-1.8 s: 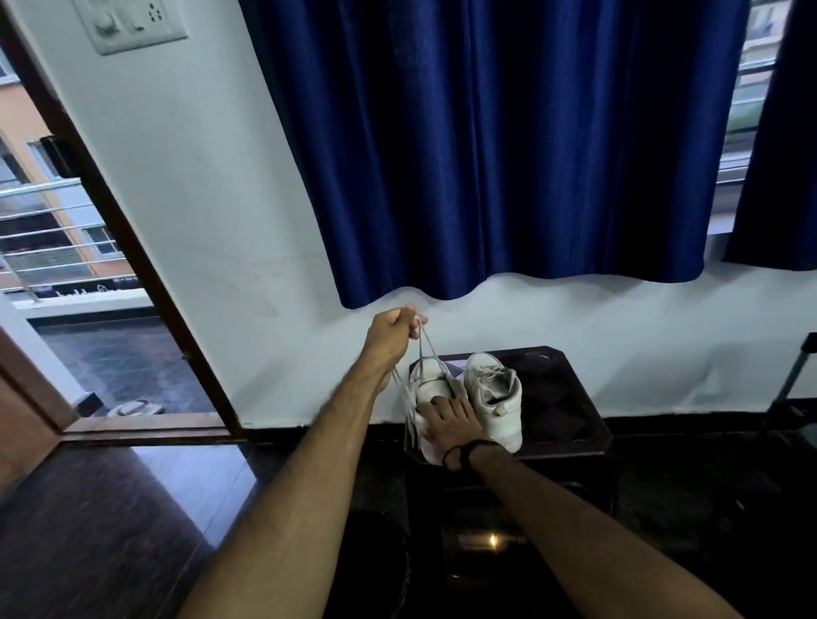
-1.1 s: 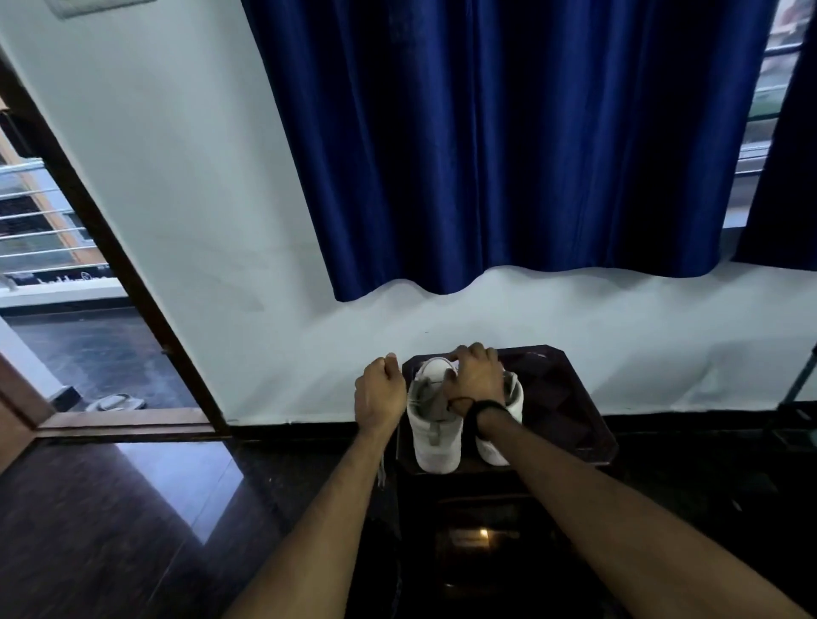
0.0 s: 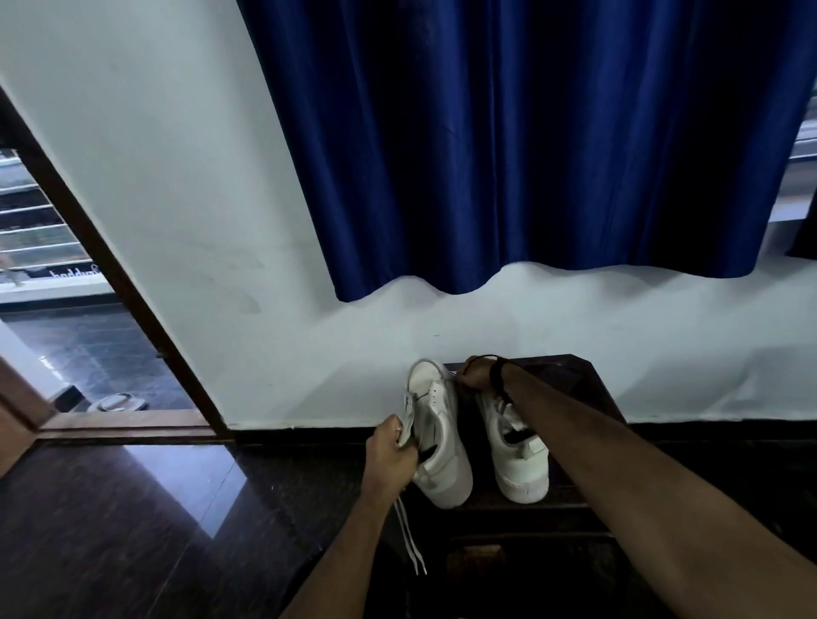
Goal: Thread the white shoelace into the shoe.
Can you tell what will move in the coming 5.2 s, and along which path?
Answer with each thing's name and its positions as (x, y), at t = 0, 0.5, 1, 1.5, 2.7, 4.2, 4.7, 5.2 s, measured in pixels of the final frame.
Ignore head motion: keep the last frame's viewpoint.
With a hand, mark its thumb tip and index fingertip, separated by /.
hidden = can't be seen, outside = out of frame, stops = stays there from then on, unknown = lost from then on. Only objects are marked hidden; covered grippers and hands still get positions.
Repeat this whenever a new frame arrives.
white sneaker: (438, 434) (444, 430) (444, 430) (451, 439) (449, 447) (451, 433) (457, 439) (457, 439)
white shoelace: (403, 472) (411, 443) (415, 415) (436, 344) (440, 333) (424, 346) (452, 471) (488, 422)
left hand: (403, 443)/(398, 444) (413, 445)/(414, 445) (414, 426)/(404, 426) (437, 418)/(436, 411) (433, 248)/(424, 278) (425, 267)/(418, 320) (448, 498)/(443, 529) (500, 413)/(520, 434)
right hand: (456, 376)/(465, 384) (467, 357)/(476, 361) (465, 349)/(482, 357) (455, 337)/(461, 314) (425, 454)/(439, 412) (425, 443)/(427, 390) (489, 360)/(481, 374) (493, 323)/(472, 324)

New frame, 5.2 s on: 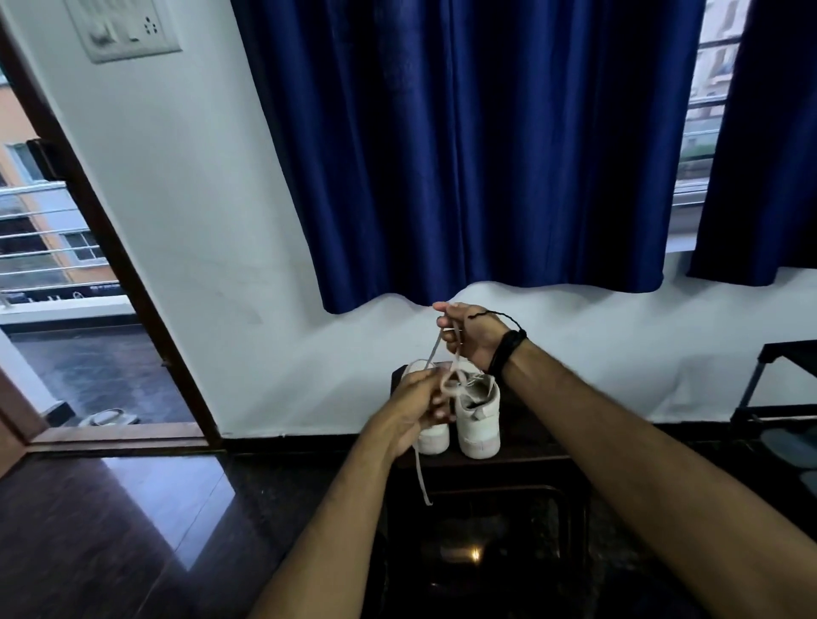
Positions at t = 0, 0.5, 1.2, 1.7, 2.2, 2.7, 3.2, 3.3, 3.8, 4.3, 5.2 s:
white shoelace: (444, 376) (430, 390) (418, 408) (420, 391) (420, 373) (432, 390) (436, 386) (421, 379) (415, 354) (417, 351) (419, 358)
left hand: (451, 367)/(465, 381) (455, 357)/(466, 372) (429, 394)/(432, 391) (416, 390)/(404, 391) (408, 392)/(402, 375) (418, 382)/(413, 368) (415, 373)/(416, 370) (423, 358)/(420, 369) (418, 324)/(415, 340) (416, 328)/(413, 349) (412, 351)/(406, 365)
right hand: (449, 309)/(435, 309) (439, 310)/(428, 312) (415, 380)/(411, 391) (428, 369)/(439, 364) (430, 369)/(455, 380) (439, 411)/(461, 412) (440, 370)/(440, 365) (433, 380)/(427, 366) (443, 334)/(438, 345) (438, 336)/(430, 346) (432, 345)/(425, 350)

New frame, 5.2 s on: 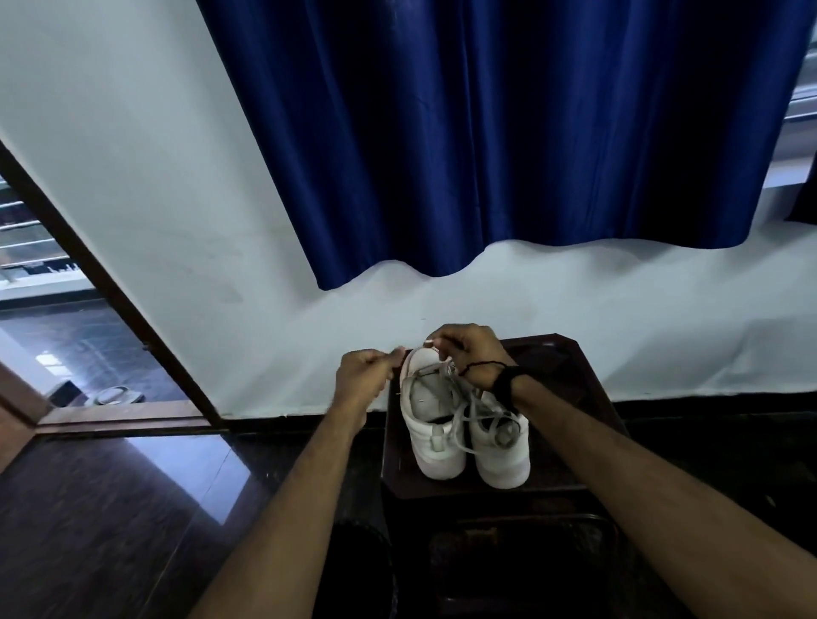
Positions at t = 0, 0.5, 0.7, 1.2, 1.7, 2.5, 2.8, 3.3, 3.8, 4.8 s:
white sneaker: (433, 413) (435, 414) (439, 421) (439, 423) (443, 421) (437, 422) (434, 427) (430, 433) stops
white shoelace: (419, 357) (422, 364) (427, 369) (427, 374) (427, 373) (395, 374) (408, 382) (355, 402) (401, 402) (380, 402)
left hand: (409, 349)/(402, 366) (409, 381)/(419, 387) (412, 389)/(418, 386) (408, 387)/(415, 400) (398, 372)/(421, 392) (340, 356)/(344, 351) (405, 386)/(397, 411) (305, 357)/(308, 376) (398, 407)/(412, 395) (364, 405)/(374, 415)
right hand: (435, 340)/(426, 346) (434, 377)/(419, 372) (452, 382)/(443, 371) (436, 382)/(426, 386) (429, 380)/(423, 383) (428, 378)/(430, 384) (420, 372)/(429, 368) (390, 405)/(422, 404) (399, 402)/(430, 413) (398, 402)/(438, 424)

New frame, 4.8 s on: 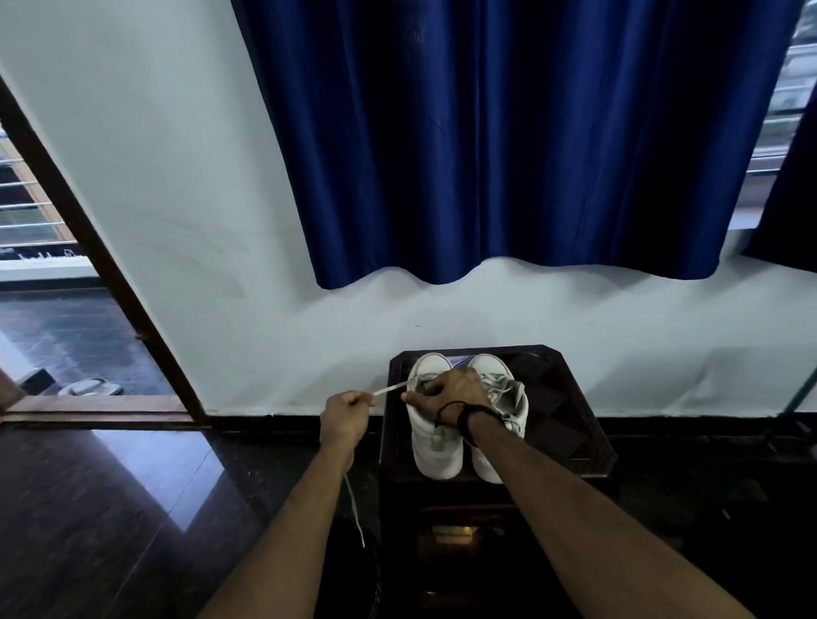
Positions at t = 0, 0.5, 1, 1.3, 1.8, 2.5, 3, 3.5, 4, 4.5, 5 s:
white shoelace: (383, 392) (420, 392) (443, 329) (447, 355) (451, 371) (436, 362) (442, 373) (449, 377) stops
left hand: (368, 394)/(378, 403) (422, 398)/(417, 389) (426, 342)/(436, 346) (401, 332)/(397, 312) (381, 352)/(383, 349) (418, 366)/(429, 370) (430, 387)/(431, 389) (439, 385)/(434, 388) (444, 387)/(439, 388) (444, 392)/(438, 394) (442, 376)/(442, 380)
right hand: (402, 390)/(438, 412) (464, 394)/(476, 394) (474, 306)/(477, 328) (467, 317)/(467, 340) (472, 346)/(474, 359) (443, 381)/(452, 377) (450, 372)/(464, 384) (455, 378)/(458, 379) (455, 378)/(456, 380) (454, 381)/(455, 385) (459, 399)/(460, 389)

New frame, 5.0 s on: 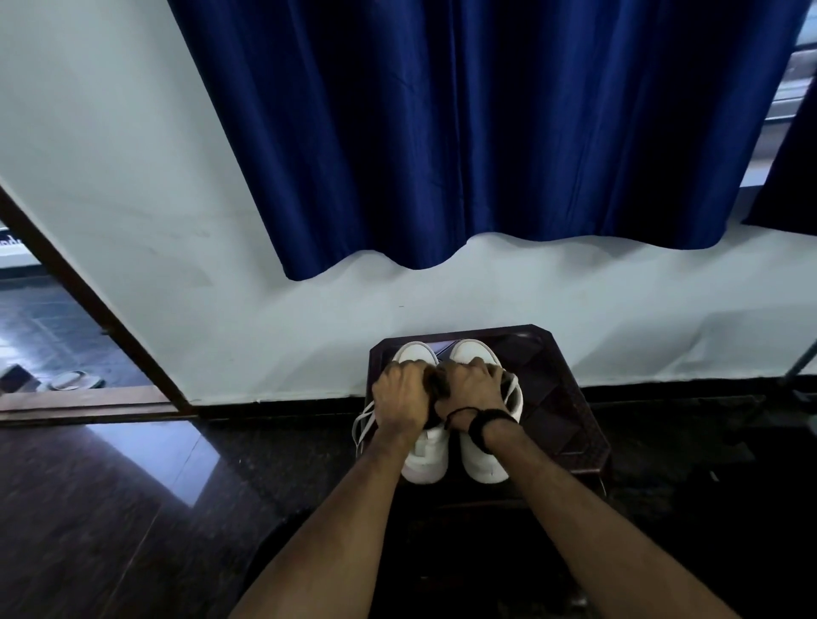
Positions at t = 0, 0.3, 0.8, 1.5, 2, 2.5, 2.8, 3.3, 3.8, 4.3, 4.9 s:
white shoelace: (434, 370) (443, 366) (442, 359) (459, 347) (514, 293) (505, 318) (538, 295) (509, 317) (512, 320) (506, 338) (481, 377)
left hand: (423, 371)/(424, 375) (429, 371)/(428, 370) (424, 372)/(430, 366) (426, 384)/(418, 376) (409, 392)/(396, 365) (406, 393)/(392, 370) (414, 387)/(407, 365) (437, 359)/(439, 353) (508, 356)/(517, 365) (497, 346)/(511, 385) (475, 357)/(474, 370)
right hand: (442, 397)/(443, 385) (453, 360)/(444, 370) (445, 361)/(447, 372) (480, 309)/(473, 309) (546, 252)/(550, 260) (519, 294)/(540, 290) (571, 255)/(602, 249) (516, 273)/(538, 269) (530, 292)/(551, 280) (536, 288)/(539, 297) (490, 388)/(473, 358)

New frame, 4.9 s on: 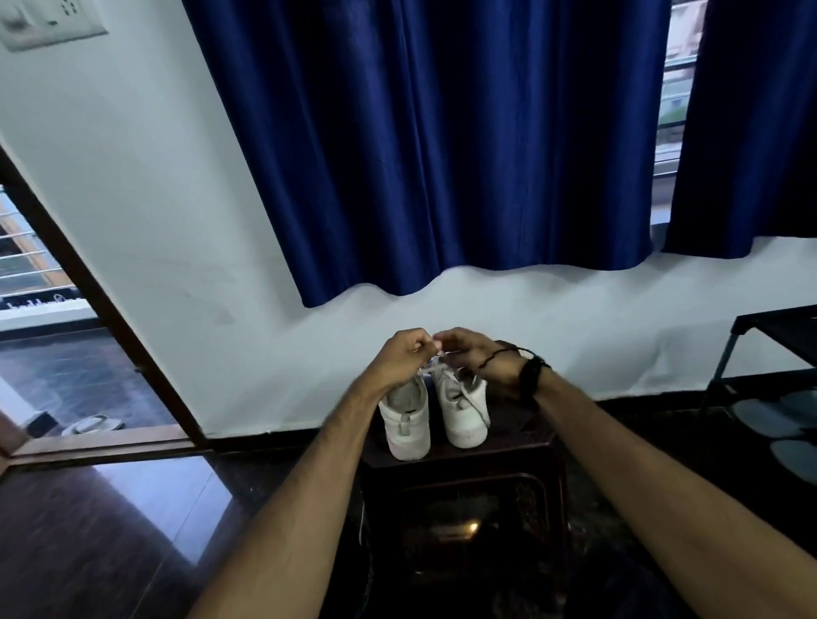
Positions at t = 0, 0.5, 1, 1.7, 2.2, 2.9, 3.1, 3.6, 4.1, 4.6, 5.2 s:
white shoelace: (440, 360) (433, 363) (448, 366) (452, 368) (438, 367) (393, 377) (340, 396) (360, 404) (371, 396) (373, 424) (370, 422)
left hand: (436, 347)/(435, 355) (395, 364)/(382, 369) (378, 392)/(385, 388) (378, 393)/(387, 385) (378, 387)/(379, 380) (353, 400)/(356, 407) (296, 417)/(294, 417) (347, 422)/(352, 433) (370, 408)/(377, 405) (368, 443)/(371, 451) (373, 439)/(377, 444)
right hand: (447, 366)/(435, 347) (422, 343)/(420, 351) (406, 364)/(403, 367) (395, 374)/(401, 372) (393, 376)/(399, 368) (376, 400)/(403, 415) (375, 397)/(402, 412) (376, 394)/(402, 394) stops

